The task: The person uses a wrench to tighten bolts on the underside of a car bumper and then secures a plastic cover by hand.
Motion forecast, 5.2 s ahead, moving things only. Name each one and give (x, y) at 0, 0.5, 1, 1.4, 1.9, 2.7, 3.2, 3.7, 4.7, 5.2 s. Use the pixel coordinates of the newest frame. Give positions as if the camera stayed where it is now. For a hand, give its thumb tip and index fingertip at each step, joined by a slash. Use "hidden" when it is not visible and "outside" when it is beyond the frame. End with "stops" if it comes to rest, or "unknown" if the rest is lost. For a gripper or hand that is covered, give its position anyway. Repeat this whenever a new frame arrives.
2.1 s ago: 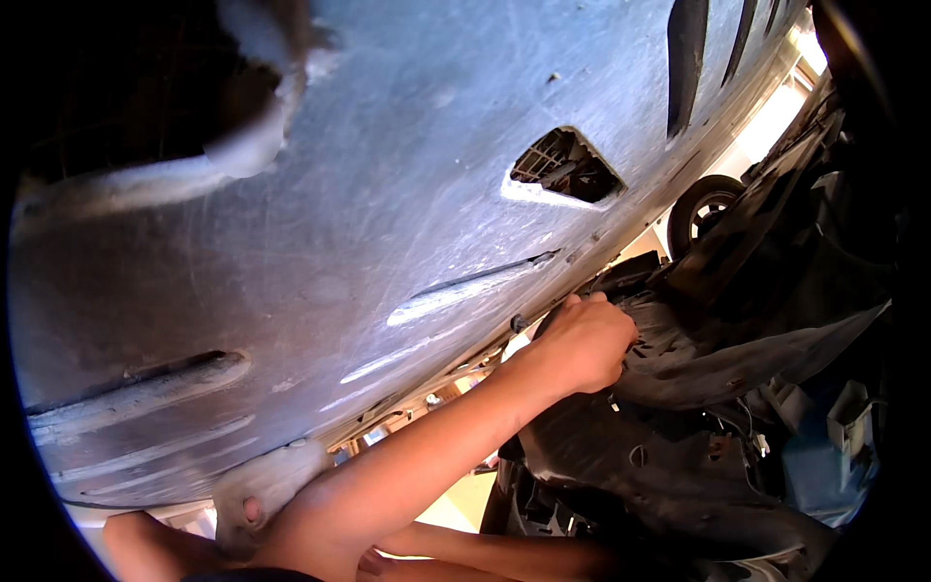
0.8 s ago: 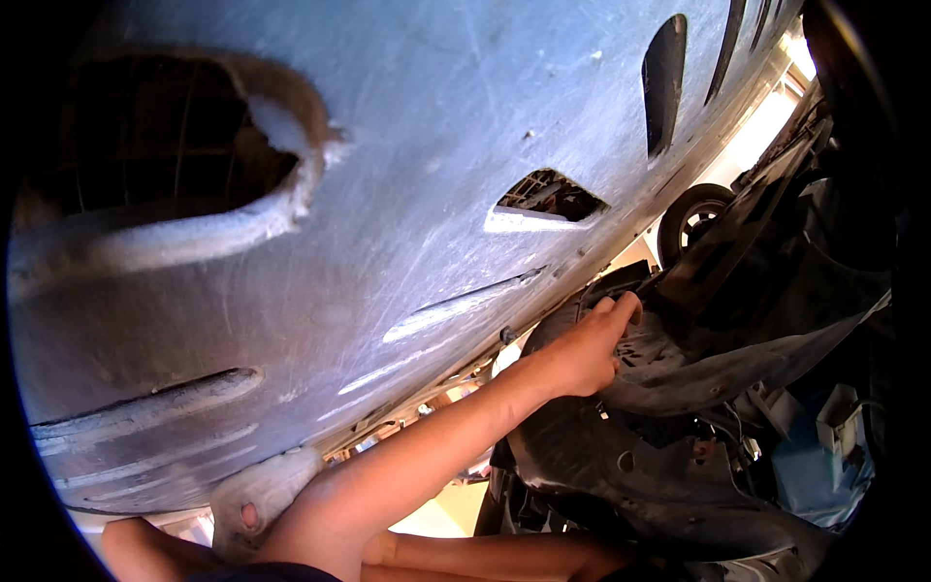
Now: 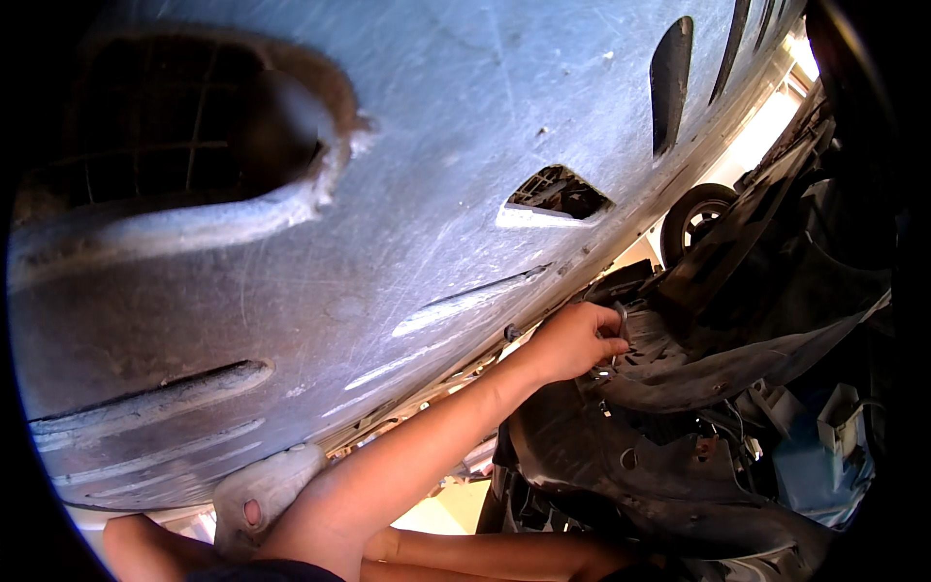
small silver wrench: (621, 326) (619, 339) (609, 351) (603, 357) (595, 320) (597, 328) (603, 334) (608, 339) (613, 336) (615, 334)
left hand: (620, 347)/(624, 346) (619, 357)/(616, 353) (623, 360)/(618, 358) (627, 366)/(609, 362) (597, 340)/(593, 329) (613, 359)/(617, 351) (623, 360)/(615, 354) stops

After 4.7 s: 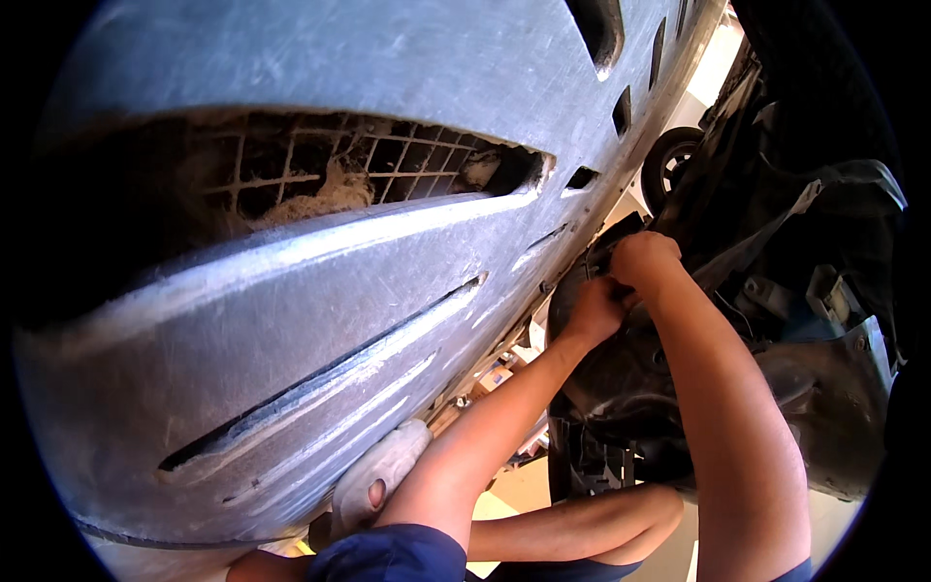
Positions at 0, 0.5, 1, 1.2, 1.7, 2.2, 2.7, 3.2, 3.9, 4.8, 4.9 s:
small silver wrench: (621, 277) (622, 275) hidden hidden hidden hidden hidden hidden hidden (601, 272) hidden
right hand: (627, 266)/(631, 262) (632, 263)/(635, 257) (635, 281)/(631, 276) (635, 277)/(631, 270) (625, 273)/(630, 264) (632, 287)/(629, 280) (634, 291)/(629, 286) (633, 278)/(634, 275) (634, 291)/(629, 284) (623, 280)/(615, 266) (626, 280)/(622, 263)

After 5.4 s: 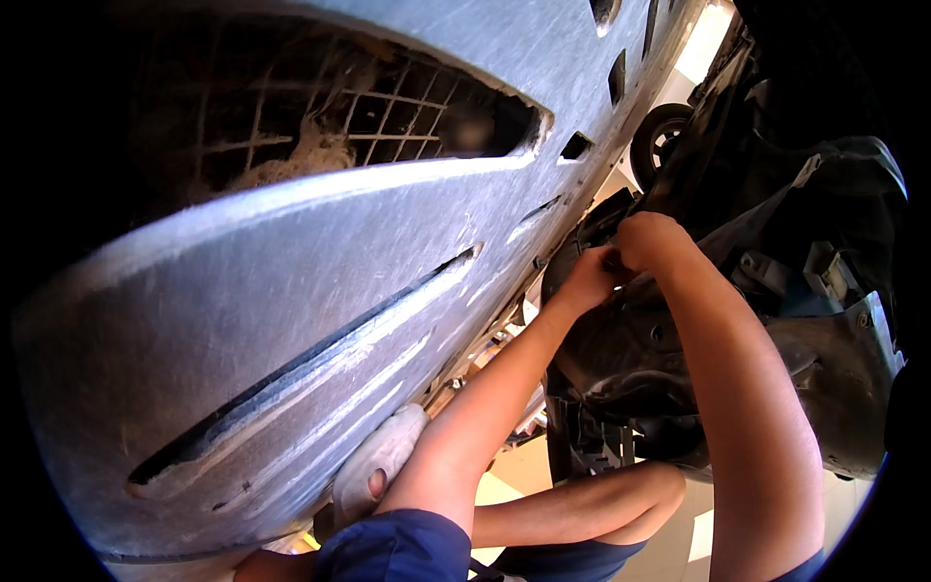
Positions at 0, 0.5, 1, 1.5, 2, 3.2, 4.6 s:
small silver wrench: hidden hidden (611, 252) hidden hidden (693, 498) hidden
right hand: (633, 261)/(628, 254) (630, 251)/(632, 240) (618, 251)/(612, 243) (626, 268)/(621, 265) (599, 254)/(592, 247) (694, 527)/(681, 493) unknown

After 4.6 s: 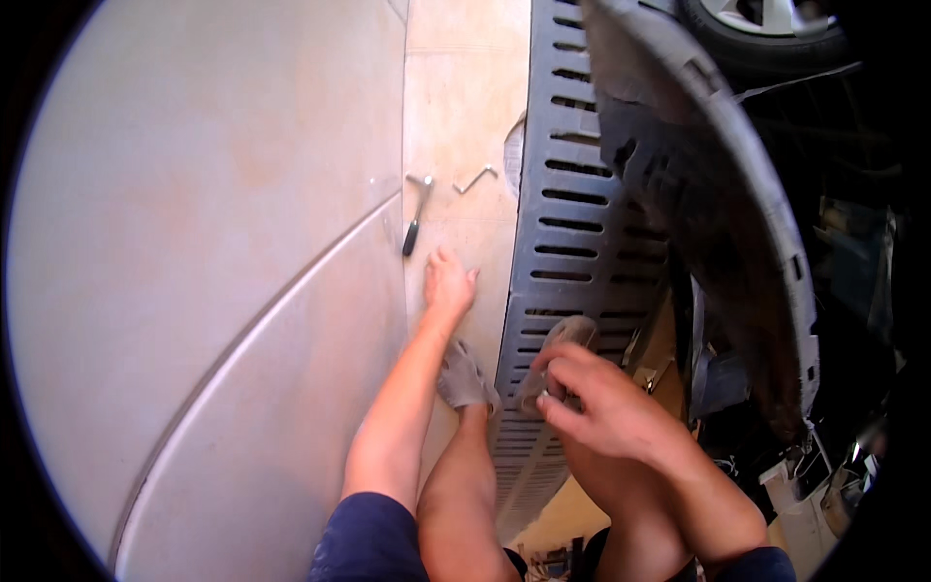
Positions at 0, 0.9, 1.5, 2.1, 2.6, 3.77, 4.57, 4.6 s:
small silver wrench: (553, 390) hidden hidden (615, 482) (549, 458) hidden hidden hidden
ratchet wrench with teal and black handle: (417, 217) (412, 198) (435, 364) (448, 438) outside outside hidden hidden
Z-shaped metal offset wrench: (476, 179) (429, 193) (396, 324) (397, 399) outside hidden hidden hidden
dark gray plastic fender cover: (720, 218) (720, 218) (720, 218) (672, 288) (608, 331) stops
left hand: (477, 272)/(445, 257) (421, 200)/(407, 199) (432, 332)/(422, 344) (436, 406)/(429, 418) (439, 564)/(432, 574) outside (735, 571)/(734, 567) (740, 570)/(739, 566)
right hand: (548, 402)/(557, 390) (555, 401)/(566, 395) (489, 479)/(492, 446) (688, 432)/(650, 456) (582, 432)/(561, 442) outside outside outside

